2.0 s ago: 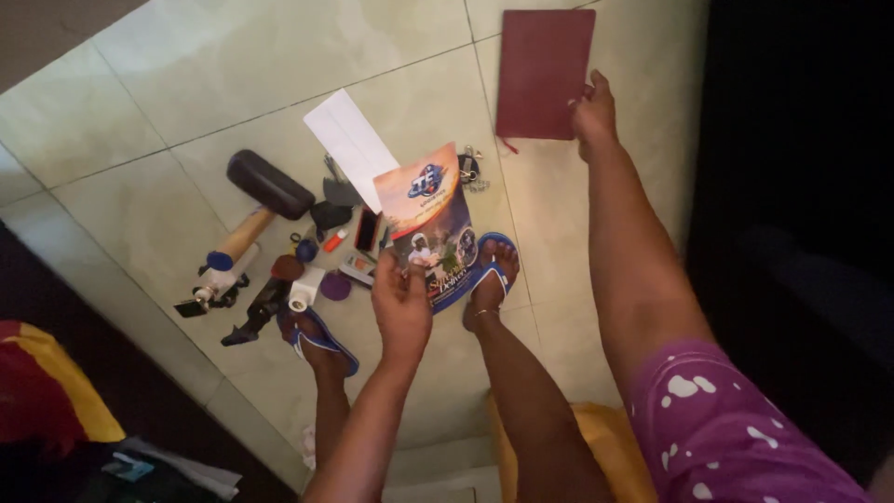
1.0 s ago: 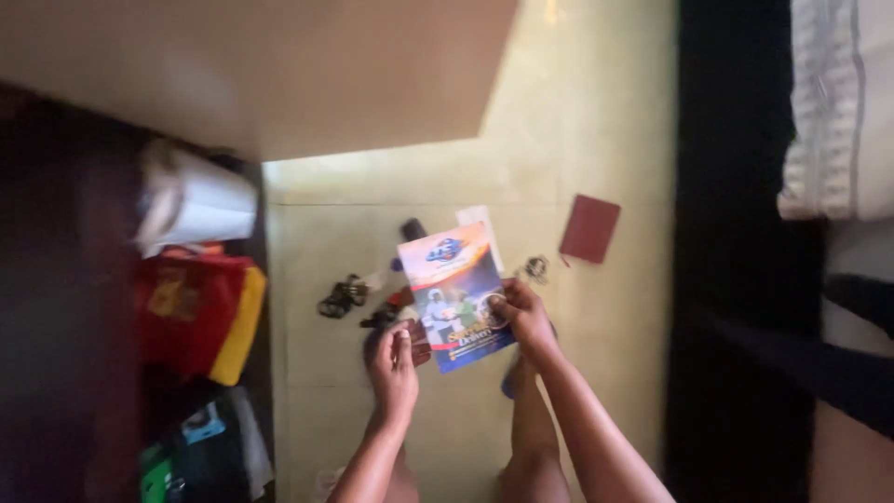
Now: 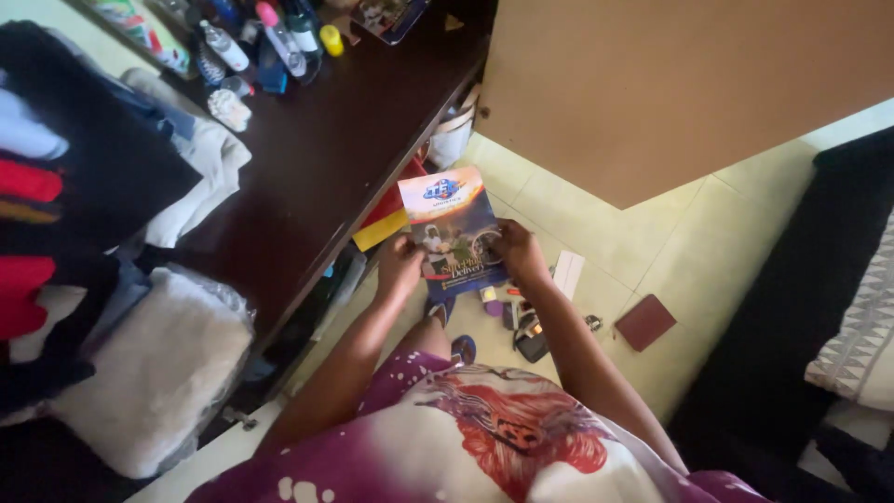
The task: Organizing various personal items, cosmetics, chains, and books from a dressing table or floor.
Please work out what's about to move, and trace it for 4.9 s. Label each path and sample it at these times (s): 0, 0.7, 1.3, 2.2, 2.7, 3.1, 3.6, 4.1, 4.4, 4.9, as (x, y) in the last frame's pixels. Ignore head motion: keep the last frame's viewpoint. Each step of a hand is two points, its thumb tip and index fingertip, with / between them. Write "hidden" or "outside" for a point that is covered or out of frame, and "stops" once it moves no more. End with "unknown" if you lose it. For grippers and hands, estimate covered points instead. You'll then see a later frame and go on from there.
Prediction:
single delivery flyer: (453, 232) (433, 164) (501, 186) stops
stack of delivery flyers: (387, 17) (387, 17) (387, 17) (387, 17) (482, 27) (477, 20) (497, 50) (499, 90) (466, 90) (456, 114)
left hand: (426, 251)/(427, 252) (414, 227)/(411, 222) (430, 169)/(425, 170) (470, 114)/(473, 106) (479, 61)/(486, 56) (477, 61)/(478, 55) (485, 109)/(485, 97) (466, 146)/(468, 139) (434, 111)/(445, 115) (425, 123)/(436, 127)
right hand: (492, 243)/(486, 228) (468, 188)/(464, 172) (472, 177)/(468, 164) (505, 111)/(492, 114) (522, 120)/(517, 105) (509, 119)/(502, 114) (524, 97)/(517, 97) (519, 146)/(520, 139) (510, 154)/(502, 151) (507, 162)/(511, 166)

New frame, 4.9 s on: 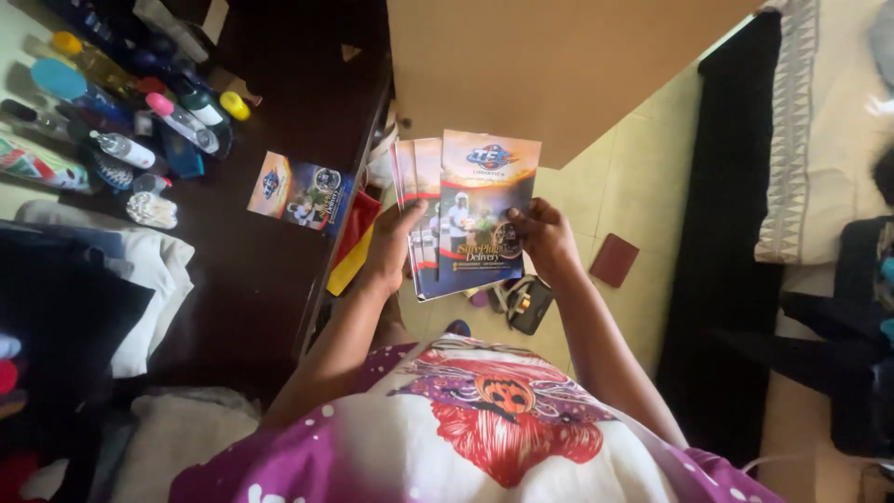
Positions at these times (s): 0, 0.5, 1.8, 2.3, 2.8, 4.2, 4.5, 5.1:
single delivery flyer: (300, 194) (300, 194) (317, 216) (339, 213) (397, 152) hidden hidden hidden
stack of delivery flyers: (472, 214) (432, 255) (226, 284) (239, 258) (307, 233) (560, 278) (601, 288) (652, 308)
left hand: (422, 205)/(431, 201) (410, 227)/(414, 219) (246, 306)/(248, 296) (248, 297)/(252, 285) (306, 248)/(311, 243) (531, 267)/(532, 262) (551, 295)/(553, 277) (591, 327)/(594, 319)
right hand: (512, 208)/(516, 209) (498, 233)/(504, 225) (367, 221)/(366, 188) (382, 211)/(384, 203) (446, 196)/(450, 186) (561, 305)/(569, 284) (598, 319)/(608, 296) (646, 347)/(653, 333)

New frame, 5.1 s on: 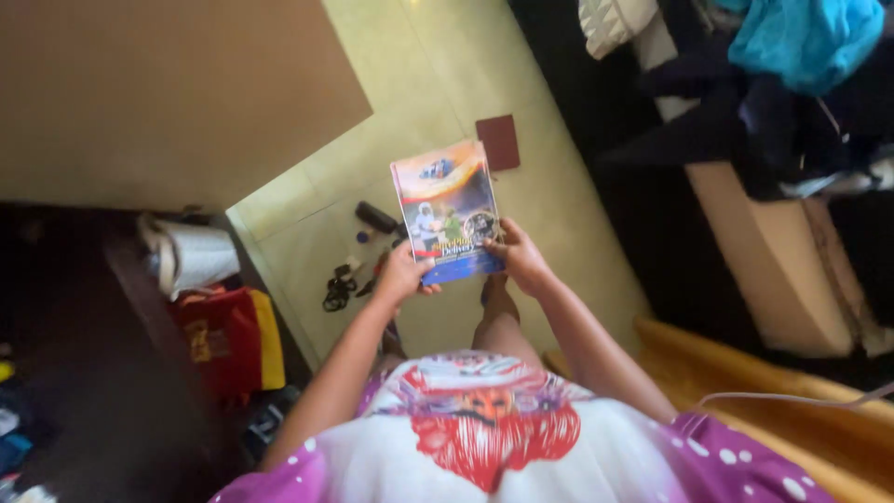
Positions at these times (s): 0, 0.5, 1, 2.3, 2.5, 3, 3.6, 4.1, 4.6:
stack of delivery flyers: (448, 212) (479, 146) (475, 154) (479, 135) stops
left hand: (432, 258)/(433, 247) (468, 188)/(461, 185) (465, 184)/(460, 180) (408, 283)/(409, 282) (381, 283)/(384, 280) (192, 414)/(200, 402) (248, 440)/(244, 434) (146, 460)/(143, 450) outside
right hand: (484, 238)/(488, 216) (503, 176)/(501, 165) (490, 175)/(492, 170) (525, 223)/(521, 223) (521, 206)/(515, 207) (334, 322)/(327, 325) (269, 377)/(271, 374) (179, 390)/(184, 391) outside

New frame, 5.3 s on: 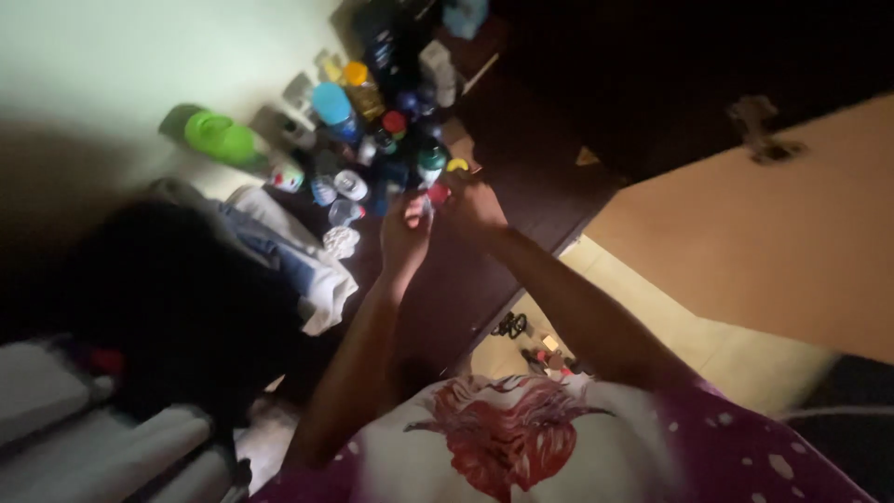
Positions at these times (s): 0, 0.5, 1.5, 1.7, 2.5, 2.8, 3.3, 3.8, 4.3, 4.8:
clear bottle with pink cap: (433, 201) (558, 263) (563, 298) (555, 296) (576, 307) stops
green bottle with white label: (430, 162) (430, 162) (430, 162) (430, 162) (430, 162) (430, 162) (430, 162) (417, 150) (500, 188) (696, 301)
left hand: (428, 207)/(424, 191) (524, 288)/(536, 271) (545, 311)/(545, 299) (544, 313)/(549, 300) (530, 345)/(531, 339) (518, 242)/(521, 241) (441, 173)/(422, 150) (440, 158)/(415, 146) (475, 217)/(460, 194) (614, 332)/(636, 305)
right hand: (439, 193)/(440, 183) (568, 284)/(579, 263) (561, 302)/(568, 295) (555, 300)/(560, 298) (549, 354)/(552, 354) (582, 266)/(582, 266) (465, 160)/(470, 138) (411, 150)/(421, 123) (488, 219)/(497, 195) (620, 323)/(637, 311)

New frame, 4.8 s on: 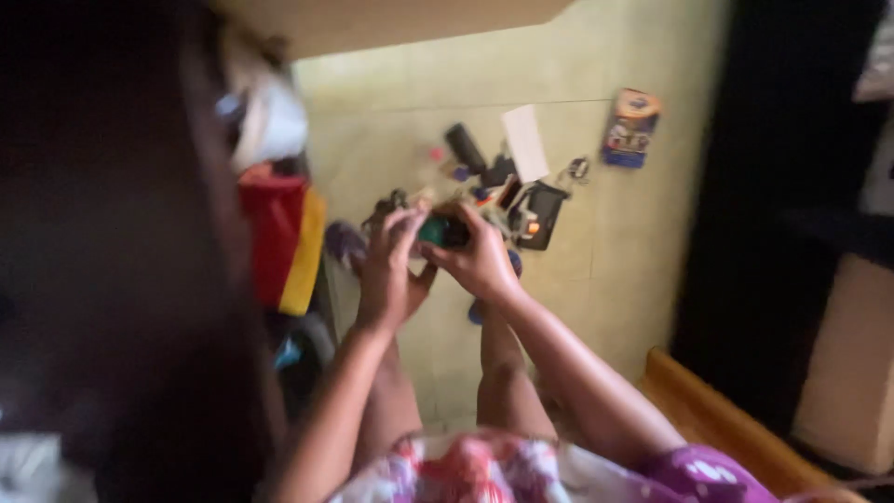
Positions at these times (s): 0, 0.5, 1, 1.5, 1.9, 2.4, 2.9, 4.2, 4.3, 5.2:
green bottle with white label: (439, 231) (524, 152) (486, 145) (473, 149) (501, 174) stops
small yellow jar: outside outside outside outside outside outside outside (353, 286) (407, 281) (530, 196)
left hand: (431, 254)/(423, 209) (505, 178)/(496, 157) (481, 201)/(479, 187) (477, 200)/(475, 190) (472, 194)/(471, 190) (404, 193)/(407, 190) (12, 364)/outside (343, 315)/(326, 285) (394, 308)/(385, 278) (531, 227)/(532, 210)
right hand: (426, 246)/(436, 205) (528, 162)/(531, 163) (480, 159)/(486, 144) (474, 164)/(471, 153) (476, 164)/(482, 153) (444, 177)/(437, 164) (66, 304)/(38, 293) (358, 303)/(355, 271) (409, 281)/(414, 262) (528, 203)/(530, 193)

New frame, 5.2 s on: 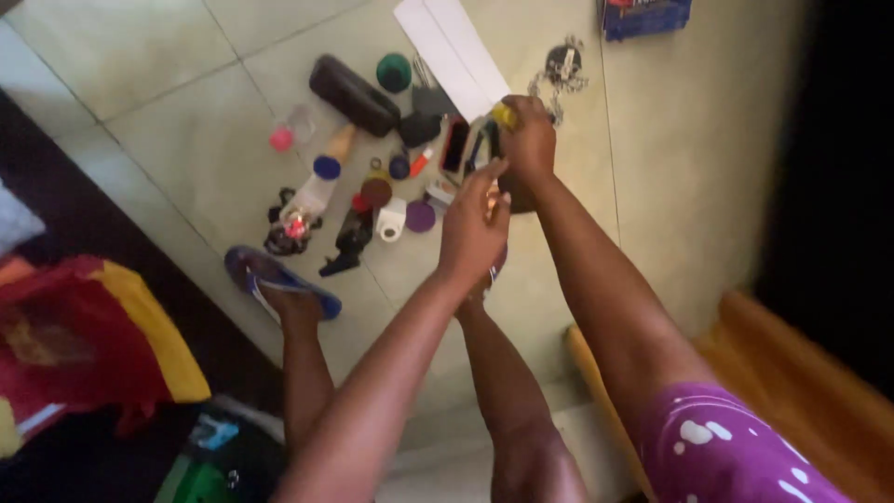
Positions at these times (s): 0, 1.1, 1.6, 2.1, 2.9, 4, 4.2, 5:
small yellow jar: (504, 116) (557, 94) stops
dark blue roll-on deodorant: hidden hidden hidden hidden hidden outside (873, 480) (613, 166)
left hand: (504, 201)/(501, 164) (463, 262)/(459, 243) outside outside outside outside (796, 477)/(740, 393) (580, 255)/(576, 231)
right hand: (506, 126)/(507, 105) (503, 182)/(508, 167) outside unknown

